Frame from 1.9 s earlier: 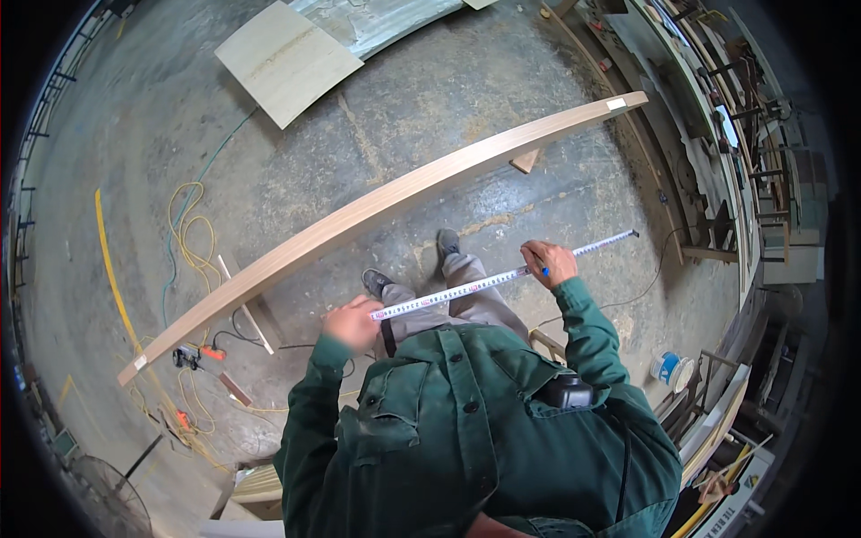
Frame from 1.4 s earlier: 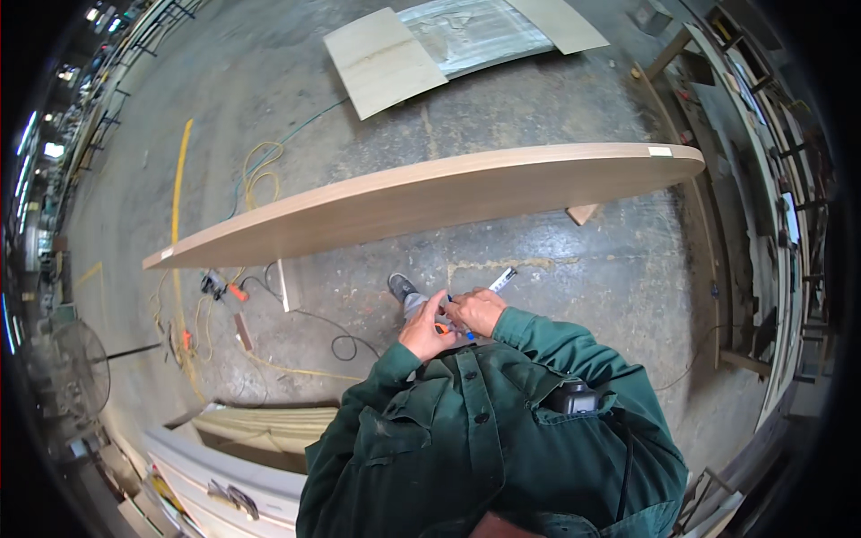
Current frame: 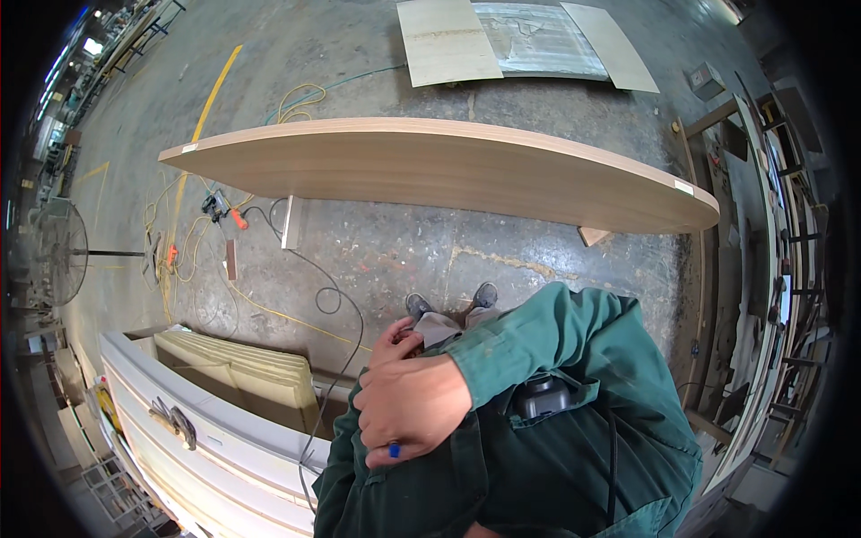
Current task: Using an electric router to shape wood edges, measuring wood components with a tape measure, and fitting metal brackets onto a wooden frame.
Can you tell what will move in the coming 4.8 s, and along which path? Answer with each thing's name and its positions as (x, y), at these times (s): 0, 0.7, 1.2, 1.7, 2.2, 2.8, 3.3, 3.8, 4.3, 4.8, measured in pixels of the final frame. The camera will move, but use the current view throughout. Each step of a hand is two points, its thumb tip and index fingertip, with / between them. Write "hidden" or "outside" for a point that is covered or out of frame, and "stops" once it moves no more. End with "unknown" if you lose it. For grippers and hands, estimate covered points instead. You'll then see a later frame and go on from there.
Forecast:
orange and black tape measure: hidden (406, 348) (268, 450) (257, 441) hidden hidden hidden hidden (278, 487) (278, 487)
blue-capped marker: (393, 451) (451, 411) stops
ladder-like wooden frame with metal crossbars: hidden hidden hidden hidden (809, 297) (809, 297) (809, 297) (799, 270) (805, 260) (816, 254)
left hand: (417, 335)/(409, 320) (417, 318)/(421, 313) (291, 410)/(285, 409) (277, 461)/(267, 459) (342, 299)/(335, 283) (617, 296)/(620, 286) (706, 268)/(706, 263) (722, 274)/(719, 265) (728, 292)/(724, 282) (705, 305)/(699, 297)
right hand: (383, 458)/(398, 431) (402, 469)/(371, 448) (375, 487)/(347, 486) (342, 455)/(313, 439) (544, 351)/(522, 327) (717, 365)/(720, 353) (775, 328)/(776, 324) (802, 287)/(801, 290) (816, 286)/(810, 285) (829, 275)/(824, 274)

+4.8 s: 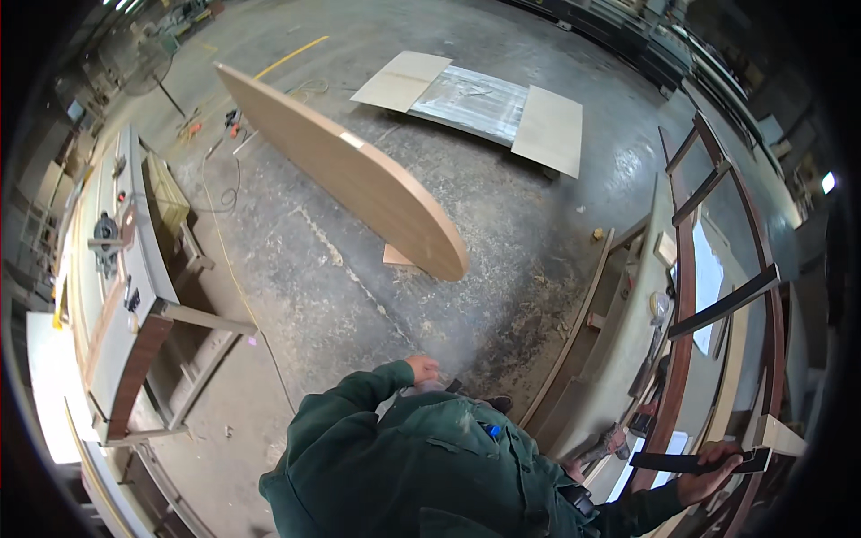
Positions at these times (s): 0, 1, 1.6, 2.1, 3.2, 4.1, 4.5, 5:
ladder-like wooden frame with metal crossbars: (713, 397) (536, 119) (341, 65) (313, 64) (307, 93) (302, 91) (300, 86) (306, 94)
left hand: (436, 376)/(440, 365) (414, 54)/(441, 58) (296, 75)/(300, 70) (264, 87)/(264, 85) (265, 100)/(262, 111) (257, 98)/(259, 105) (259, 111)/(269, 87) (261, 116)/(271, 101)
right hand: (740, 456)/(726, 451) (653, 138)/(621, 169) (376, 14)/(368, 32) (358, 40)/(354, 49) (353, 95)/(352, 99) (344, 93)/(344, 97) (344, 93)/(344, 96) (326, 100)/(344, 106)

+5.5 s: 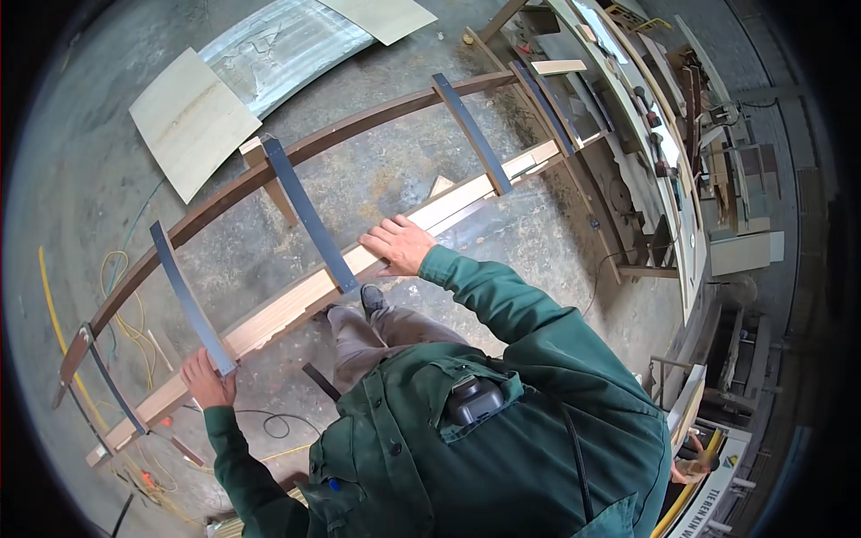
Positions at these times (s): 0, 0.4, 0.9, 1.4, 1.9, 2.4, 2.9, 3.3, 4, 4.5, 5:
ladder-like wooden frame with metal crossbars: (269, 242) (252, 253) (229, 299) (242, 235) (231, 284) (232, 278) (257, 255) (254, 266) (257, 273) (253, 264) (220, 299)
left hand: (233, 369)/(201, 348) (235, 365)/(204, 345) (238, 356)/(205, 337) (289, 366)/(253, 366) (405, 465)/(391, 473) (206, 395)/(208, 409) (192, 386)/(196, 411) (196, 379)/(197, 415) (194, 380)/(194, 414) (194, 368)/(194, 404) (189, 362)/(193, 405)
right hand: (378, 276)/(363, 240) (401, 260)/(396, 224) (326, 302)/(284, 265) (304, 262)/(279, 231) (305, 301)/(289, 273) (312, 314)/(291, 286) (309, 311)/(297, 290) (292, 214)/(287, 186) (287, 193)/(292, 178) (313, 194)/(312, 174) (303, 254)/(310, 225)

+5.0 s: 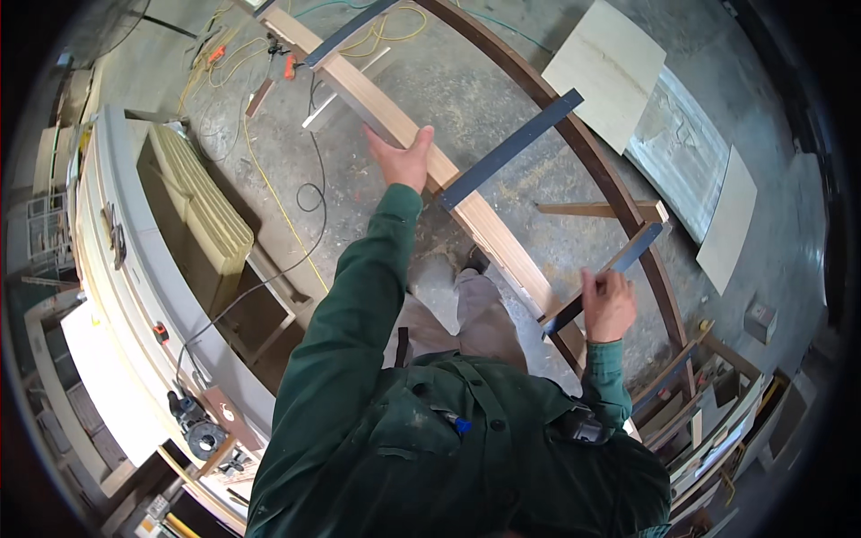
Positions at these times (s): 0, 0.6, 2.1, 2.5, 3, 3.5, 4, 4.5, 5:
ladder-like wooden frame with metal crossbars: (560, 215) (578, 172) (577, 193) (567, 188) (567, 226) (515, 217) (546, 224) (555, 211) (557, 213)
small pale green strip: (135, 292) (135, 292) (135, 292) (135, 292) (176, 266) (247, 229) (456, 247) (477, 227) (477, 227)
left hand: (425, 130)/(361, 129) (391, 290)/(369, 257) (248, 405)/(232, 409) (190, 333)/(173, 333) (154, 291)/(154, 296) (245, 233)/(243, 224) (433, 206)/(447, 172) (475, 193)/(476, 161) (473, 186)/(472, 160)
right hand: (574, 274)/(598, 277) (534, 218)/(549, 193) (531, 220)/(550, 198) (531, 222)/(552, 204) (536, 270)/(561, 264) (336, 288)/(351, 269) (459, 260)/(469, 249) (484, 272)/(500, 267) (460, 262)/(471, 261)

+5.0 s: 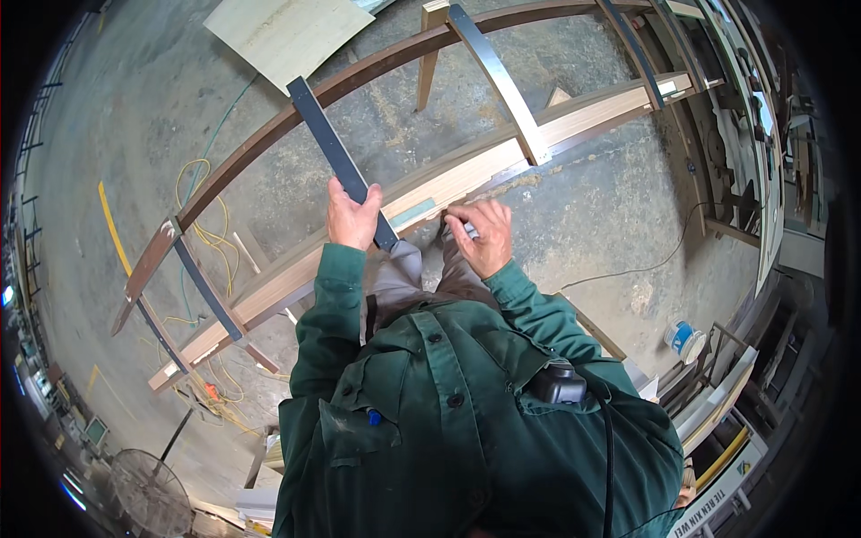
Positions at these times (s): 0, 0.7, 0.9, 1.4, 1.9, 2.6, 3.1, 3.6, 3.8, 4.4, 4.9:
small pale green strip: (412, 211) (415, 210) (408, 216) (411, 212) (403, 219) (411, 213) (415, 211) (415, 211) (415, 211) (408, 217) (524, 303)
left hand: (377, 186)/(350, 180) (383, 208)/(348, 181) (376, 268)/(347, 218) (376, 253)/(351, 219) (375, 256)/(349, 226) (380, 252)/(353, 219) (380, 252)/(353, 218) (375, 255)/(352, 220) (376, 255)/(352, 220) (379, 253)/(354, 220) (357, 238)/(330, 207)
right hand: (451, 220)/(453, 210) (436, 221)/(431, 194) (427, 226)/(423, 198) (432, 224)/(426, 198) (436, 217)/(428, 202) (442, 205)/(434, 189) (510, 127)/(523, 122) (508, 127)/(521, 123) (506, 131)/(520, 111) (430, 215)/(425, 204) (523, 319)/(530, 312)

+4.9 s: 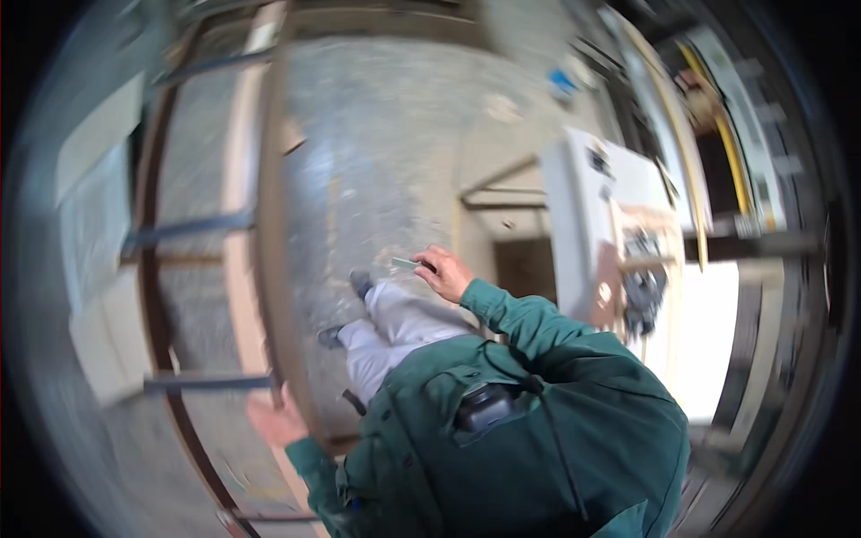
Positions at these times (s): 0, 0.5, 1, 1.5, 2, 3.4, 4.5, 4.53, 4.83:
ladder-like wooden frame with metal crossbars: (195, 307) (176, 305) (156, 306) (185, 296) (192, 300) (193, 279) (209, 287) stops
small pale green strip: (406, 264) (591, 279) (597, 231) hidden hidden hidden hidden hidden hidden
brown rectangular template with a hole: (605, 285) (605, 285) (605, 285) (607, 281) (527, 257) hidden hidden hidden hidden
metal C-clamp: hidden (605, 324) (605, 324) (605, 324) (605, 324) (618, 322) (319, 371) (316, 376) (279, 386)
left hand: (284, 388)/(251, 396) (263, 383)/(224, 396) (241, 381)/(208, 391) (265, 377)/(231, 384) (281, 375)/(241, 380) (242, 391)/(242, 383) (258, 380)/(267, 371) (259, 379)/(268, 369) (262, 379)/(262, 361)
right hand: (417, 273)/(415, 263) (590, 286)/(595, 282) (607, 304)/(612, 300) (587, 308)/(610, 294) (537, 292)/(549, 252) (613, 329)/(617, 327) (366, 368)/(354, 360) (355, 371)/(341, 364) (322, 384)/(303, 382)

